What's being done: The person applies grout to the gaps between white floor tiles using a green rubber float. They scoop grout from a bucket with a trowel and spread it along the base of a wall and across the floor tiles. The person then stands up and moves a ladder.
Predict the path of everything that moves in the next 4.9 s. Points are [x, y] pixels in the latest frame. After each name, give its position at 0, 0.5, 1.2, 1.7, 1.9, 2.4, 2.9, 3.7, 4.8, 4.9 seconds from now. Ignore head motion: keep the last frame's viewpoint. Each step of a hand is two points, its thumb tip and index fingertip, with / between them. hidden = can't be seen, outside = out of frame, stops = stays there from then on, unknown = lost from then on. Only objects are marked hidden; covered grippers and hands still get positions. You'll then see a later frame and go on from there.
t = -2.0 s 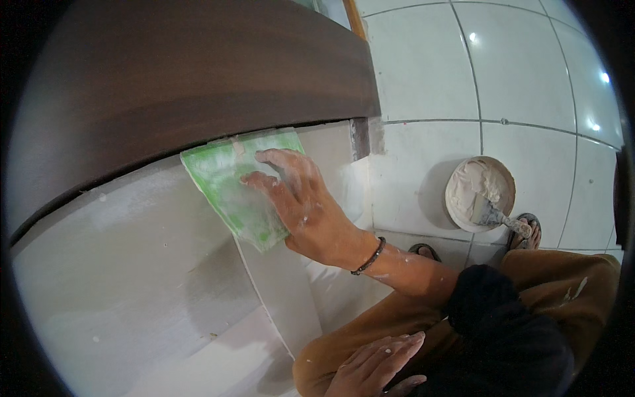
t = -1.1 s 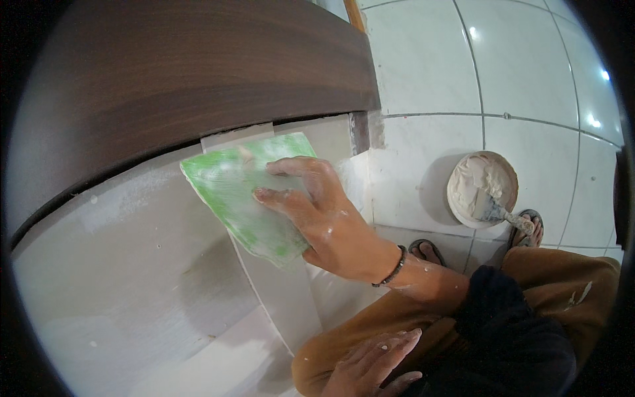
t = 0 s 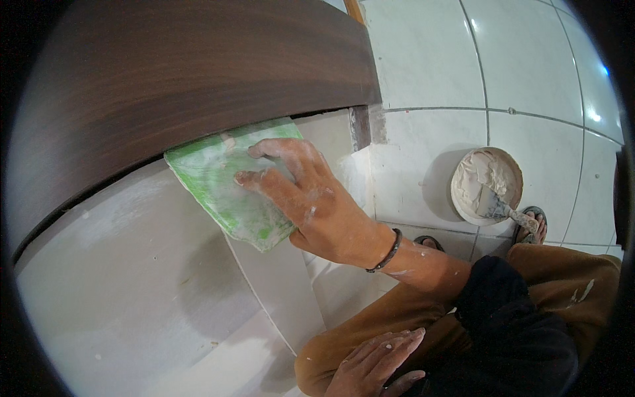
green plastic putty spreader: [241, 179] [256, 202] [228, 184] [259, 222] [247, 196] [233, 183] [232, 185] [250, 200] [239, 182] [237, 183]
right hand: [284, 207]/[247, 179] [302, 238]/[262, 206] [263, 224]/[230, 190] [305, 258]/[265, 229] [285, 234]/[252, 207] [256, 218]/[232, 198] [272, 218]/[239, 192] [288, 244]/[255, 212] [275, 222]/[239, 184] [272, 221]/[238, 184]

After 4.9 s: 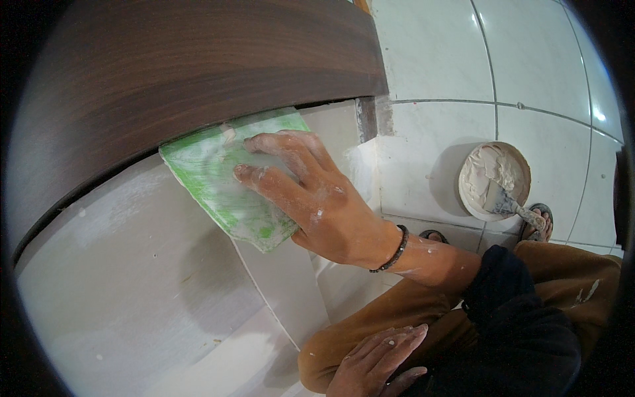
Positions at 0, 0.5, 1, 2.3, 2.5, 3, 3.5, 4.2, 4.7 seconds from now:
green plastic putty spreader: [240, 175] [250, 195] [274, 214] [388, 179] [474, 115] [475, 132] [542, 101] [408, 206] [325, 281]
left hand: [429, 370]/[421, 328] [423, 370]/[413, 329] [430, 372]/[422, 333] [416, 374]/[411, 342] [410, 374]/[405, 345] [417, 380]/[408, 352] [411, 367]/[395, 343] outside/[420, 392] outside/[411, 396]
right hand: [277, 214]/[241, 176] [289, 233]/[251, 201] [329, 244]/[282, 221] [416, 200]/[396, 150] [513, 122]/[487, 87] [523, 144]/[515, 144] [578, 142]/[561, 105] [435, 219]/[388, 163] [352, 291]/[283, 236]

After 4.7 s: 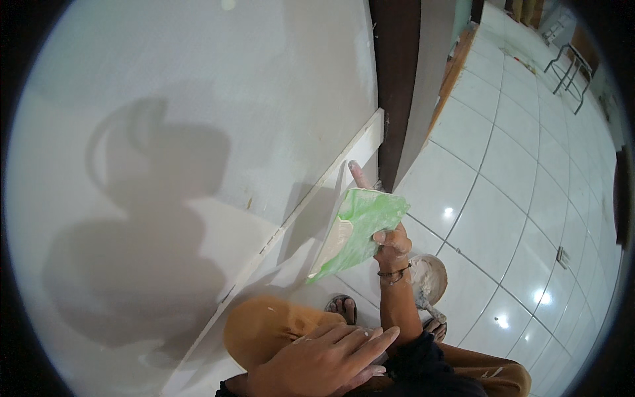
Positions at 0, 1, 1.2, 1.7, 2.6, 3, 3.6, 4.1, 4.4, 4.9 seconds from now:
green plastic putty spreader: [355, 228] [345, 219] [346, 212] [346, 215] [421, 196] [350, 207] [351, 179] [354, 181] [357, 180] [361, 180]
left hand: [377, 372]/[396, 329] [368, 370]/[383, 328] [371, 368]/[388, 328] [371, 367]/[388, 326] [380, 361]/[394, 320] [379, 359]/[394, 317] [382, 361]/[389, 318] [386, 352]/[392, 307] [383, 348]/[391, 305] [384, 345]/[392, 301]
right hand: [375, 239]/[355, 189] [365, 233]/[350, 190] [366, 230]/[349, 182] [364, 233]/[347, 181] [417, 225]/[431, 198] [368, 227]/[350, 219] [366, 197]/[346, 186] [367, 209]/[347, 186] [373, 213]/[351, 186] [384, 199]/[354, 180]

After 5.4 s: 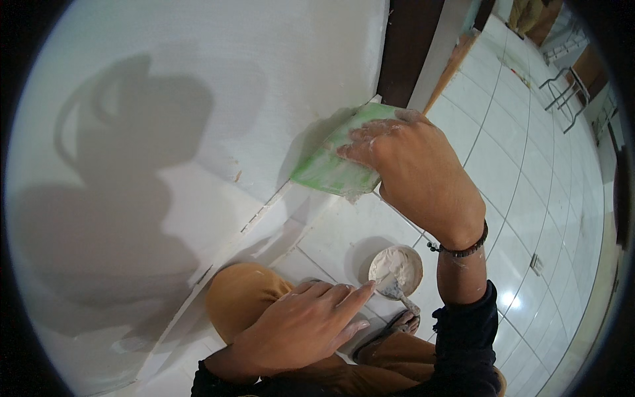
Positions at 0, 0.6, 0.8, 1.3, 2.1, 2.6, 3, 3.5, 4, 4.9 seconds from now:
green plastic putty spreader: [349, 154] [417, 171] [404, 175] [343, 157] [347, 150] [352, 122] [371, 173] [377, 141] [381, 136] [338, 182]
left hand: [360, 327]/[367, 284] [356, 335]/[365, 289] [360, 335]/[369, 288] [359, 338]/[369, 291] [349, 337]/[362, 292] [351, 339]/[365, 295] [352, 339]/[367, 293] [351, 338]/[365, 295] [351, 338]/[365, 295] [347, 340]/[359, 296]
right hand: [387, 162]/[350, 156] [413, 205]/[413, 185] [394, 195]/[403, 174] [346, 178]/[336, 158] [332, 183]/[359, 138] [331, 167]/[364, 122] [355, 211]/[374, 167] [374, 172]/[382, 135] [379, 163]/[385, 127] [362, 216]/[335, 181]

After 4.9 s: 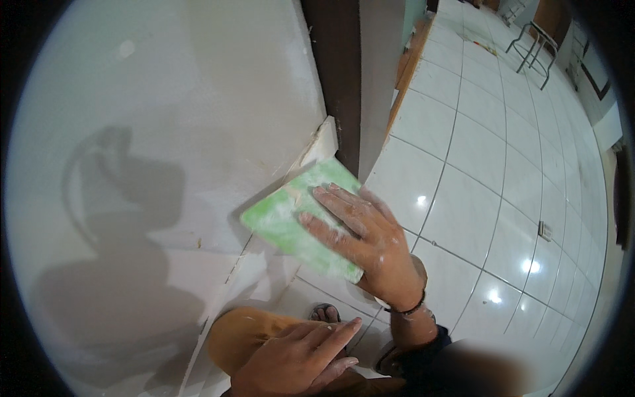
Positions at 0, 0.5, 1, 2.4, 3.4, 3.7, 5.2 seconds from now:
green plastic putty spreader: [306, 216] [322, 179] [302, 217] [301, 212] [299, 242] [283, 231] [226, 362]
left hand: [349, 364]/[351, 323] [351, 367]/[357, 324] [351, 365]/[358, 322] [359, 375]/[365, 334] [343, 387]/[334, 347] [342, 380]/[333, 340] outside
right hand: [341, 243]/[300, 219] [340, 209]/[308, 190] [328, 251]/[283, 232] [331, 244]/[285, 226] [294, 268]/[278, 276] [285, 255]/[262, 258] outside/[205, 383]

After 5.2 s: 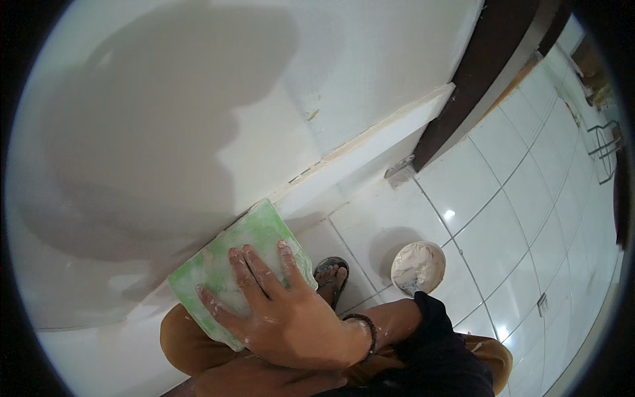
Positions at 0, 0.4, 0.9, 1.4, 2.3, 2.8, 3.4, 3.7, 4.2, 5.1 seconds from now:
green plastic putty spreader: [243, 273] [265, 302] [341, 218] [331, 231] [349, 190] [210, 278] [300, 219] [313, 235] [380, 178] [304, 216]
left hand: outside/[337, 380] outside [324, 389]/[345, 355] [303, 371]/[327, 338] [303, 361]/[317, 330] [296, 381]/[302, 353] [300, 377]/[311, 348] [293, 368]/[303, 337] [295, 368]/[305, 339] [298, 366]/[311, 336]
right hand: [233, 322]/[205, 289] [306, 340]/[255, 316] [322, 253]/[310, 257] [329, 252]/[307, 251] [395, 227]/[345, 193] [240, 315]/[195, 279] [292, 240]/[281, 226] [315, 247]/[301, 239] [376, 220]/[383, 169] [302, 266]/[275, 243]

